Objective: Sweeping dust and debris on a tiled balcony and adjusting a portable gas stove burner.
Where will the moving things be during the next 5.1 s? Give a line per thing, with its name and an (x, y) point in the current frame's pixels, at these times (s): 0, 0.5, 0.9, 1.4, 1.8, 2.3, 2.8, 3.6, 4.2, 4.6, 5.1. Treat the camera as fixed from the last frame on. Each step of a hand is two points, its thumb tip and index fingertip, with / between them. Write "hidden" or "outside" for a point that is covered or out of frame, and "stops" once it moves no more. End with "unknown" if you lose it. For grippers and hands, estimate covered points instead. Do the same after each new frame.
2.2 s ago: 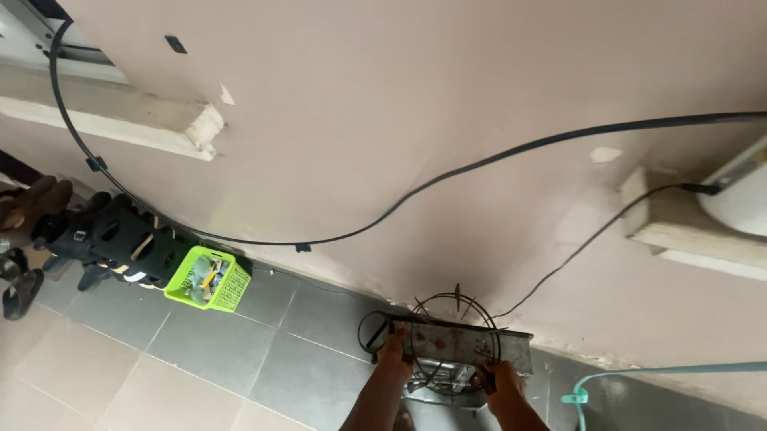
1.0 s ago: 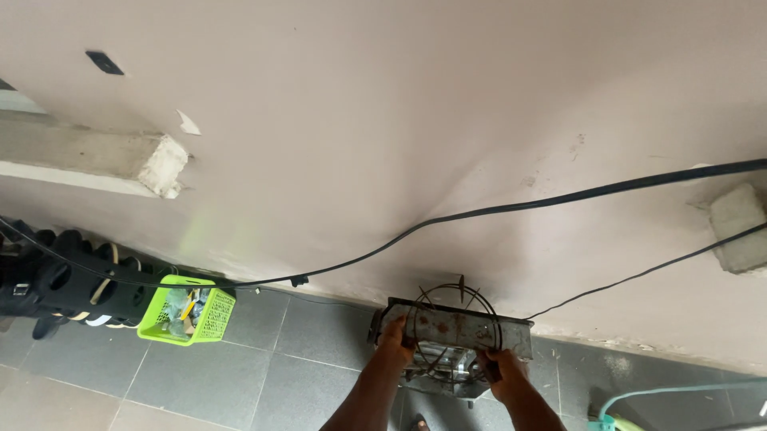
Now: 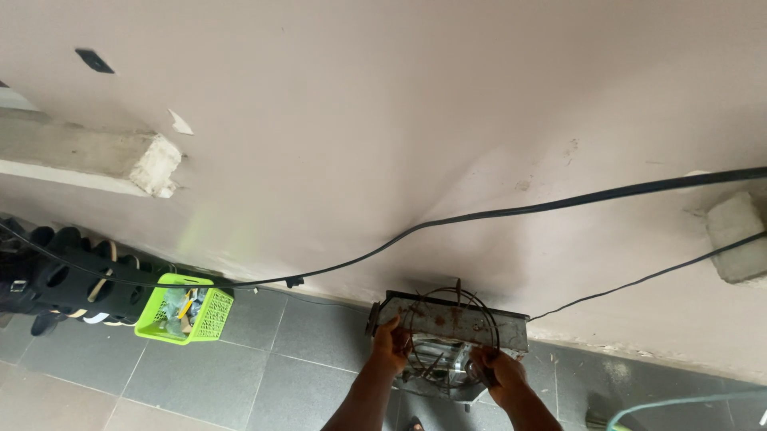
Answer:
rusty round burner grates: (451, 338) (459, 345) (460, 320) (464, 301) (469, 304) (471, 300) (470, 301) (459, 304) (457, 302) (466, 304) (466, 304)
left hand: (398, 314)/(394, 335) (395, 313)/(395, 326) (405, 316)/(400, 327) (405, 317)/(397, 327) (410, 317)/(412, 327) (416, 304)/(424, 314) (398, 292)/(432, 309) (390, 296)/(416, 301) (391, 299)/(418, 311) (405, 316)/(417, 325) (442, 339)/(451, 345)
right hand: (487, 353)/(480, 346) (502, 366)/(499, 353) (507, 342)/(510, 335) (507, 317)/(507, 313) (511, 318)/(506, 310) (509, 316)/(504, 309) (510, 318)/(504, 313) (503, 327)/(503, 313) (498, 332)/(511, 311) (509, 347)/(524, 333) (526, 364)/(532, 343)

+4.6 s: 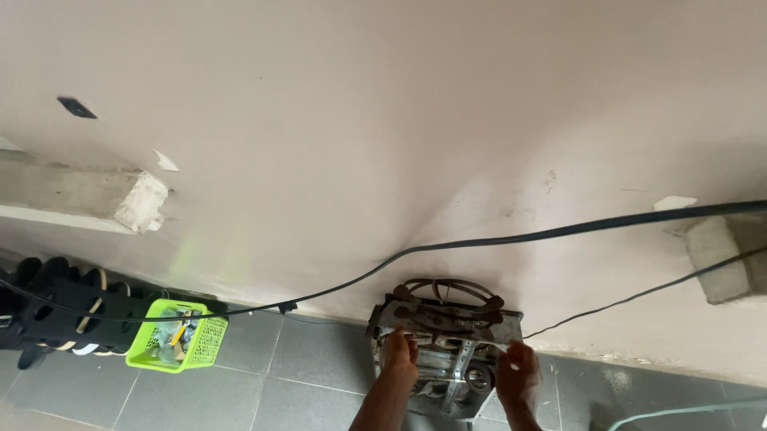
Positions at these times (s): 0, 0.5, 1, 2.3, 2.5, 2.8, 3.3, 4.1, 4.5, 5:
green broom with metal handle: (610, 426) (610, 426) (610, 426) outside outside outside outside outside outside outside
left hand: (398, 326)/(410, 335) (435, 348)/(443, 353) (520, 366)/(520, 378) outside outside outside outside outside outside outside
right hand: (499, 353)/(514, 339) (517, 368)/(522, 348) (623, 405)/(628, 388) outside outside outside outside outside outside outside

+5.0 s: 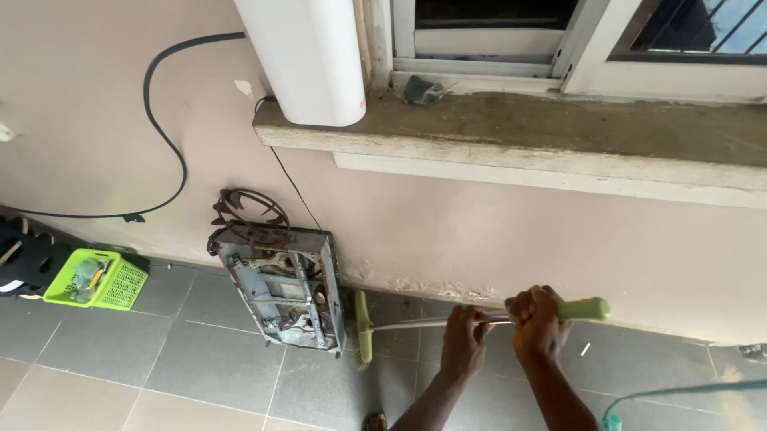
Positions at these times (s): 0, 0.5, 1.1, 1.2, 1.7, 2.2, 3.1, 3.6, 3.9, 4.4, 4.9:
green broom with metal handle: (461, 321) (439, 293) (423, 279) (421, 283) (434, 296) (427, 299) (459, 305) (429, 313) (466, 320) (462, 313) (459, 326)
left hand: (491, 321)/(482, 316) (459, 288)/(455, 284) (437, 278)/(436, 275) (436, 281)/(435, 276) (448, 300)/(452, 291) (446, 304)/(449, 297) (488, 303)/(482, 313) (455, 319)/(452, 316) (502, 320)/(492, 323) (488, 315)/(484, 322) (487, 331)/(485, 333)
right hand: (535, 290)/(539, 310) (484, 255)/(492, 271) (459, 244)/(458, 258) (455, 247)/(452, 262) (472, 256)/(465, 270) (476, 266)/(468, 281) (499, 262)/(487, 279) (477, 291)/(466, 306) (495, 287)/(485, 305) (502, 274)/(492, 297) (527, 298)/(524, 324)

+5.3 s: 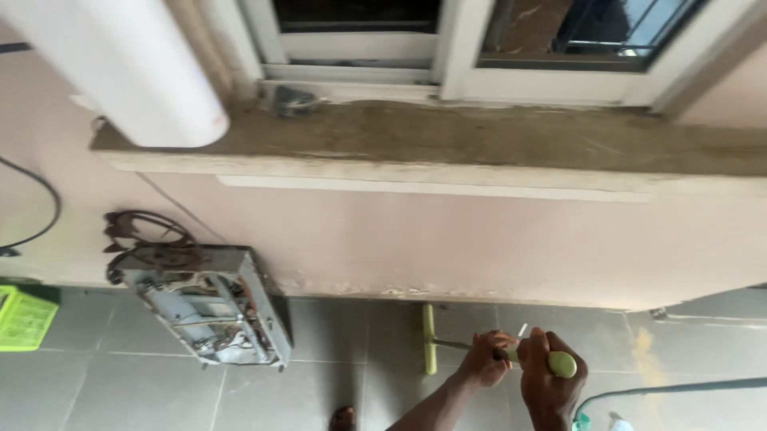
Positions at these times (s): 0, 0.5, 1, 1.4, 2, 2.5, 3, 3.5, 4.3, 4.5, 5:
green broom with metal handle: (482, 350) (513, 373) (452, 364) (529, 377) (497, 393) outside outside outside outside outside outside
left hand: (510, 361)/(514, 345) (528, 381)/(519, 382) (470, 360)/(470, 355) (544, 379)/(551, 378) (529, 390)/(522, 400) (367, 429)/outside outside outside outside outside outside
right hand: (536, 328)/(526, 354) (613, 370)/(616, 403) (522, 371)/(511, 386) (593, 378)/(579, 399) (624, 391)/(613, 408) outside outside outside outside outside outside

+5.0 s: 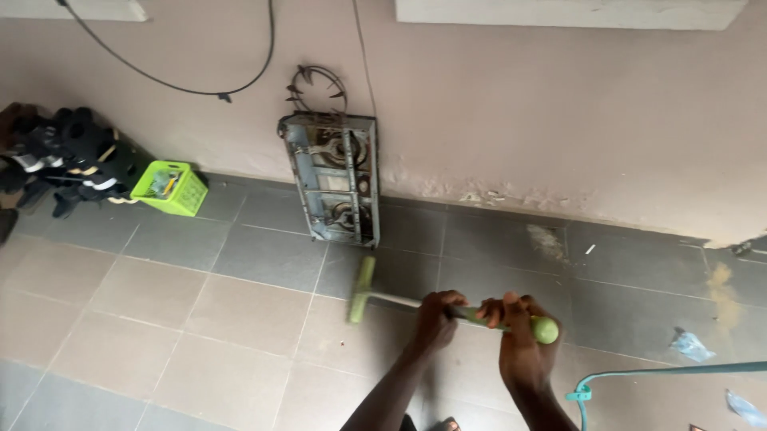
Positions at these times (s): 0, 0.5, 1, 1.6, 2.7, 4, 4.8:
green broom with metal handle: (436, 308) (390, 354) (463, 358) (402, 350) (489, 368) (532, 381) outside
left hand: (455, 306)/(464, 304) (423, 357)/(421, 354) (488, 362)/(489, 354) (430, 349)/(439, 353) (516, 375)/(513, 378) (544, 405)/(547, 404) (592, 429)/outside
right hand: (512, 298)/(503, 321) (403, 353)/(405, 368) (468, 342)/(470, 359) (450, 351)/(445, 366) (530, 379)/(518, 386) (539, 403)/(537, 402) (572, 393)/(584, 391)

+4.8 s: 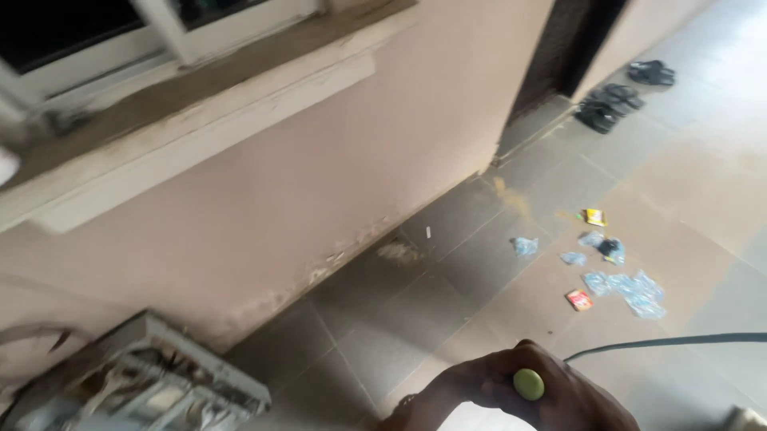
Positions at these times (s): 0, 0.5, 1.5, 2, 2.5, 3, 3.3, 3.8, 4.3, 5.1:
green broom with metal handle: (527, 385) (532, 422) outside outside (648, 378) outside outside (693, 379) outside outside
left hand: (521, 392)/(540, 372) (576, 416)/(569, 419) outside (689, 404)/(644, 403) outside outside outside outside/(766, 338) outside (731, 353)/(710, 362)
right hand: (489, 385)/(494, 369) (554, 394)/(580, 373) outside outside/(560, 429) (661, 392)/(658, 376) outside outside (670, 370)/(659, 363) outside (663, 418)/(644, 423)

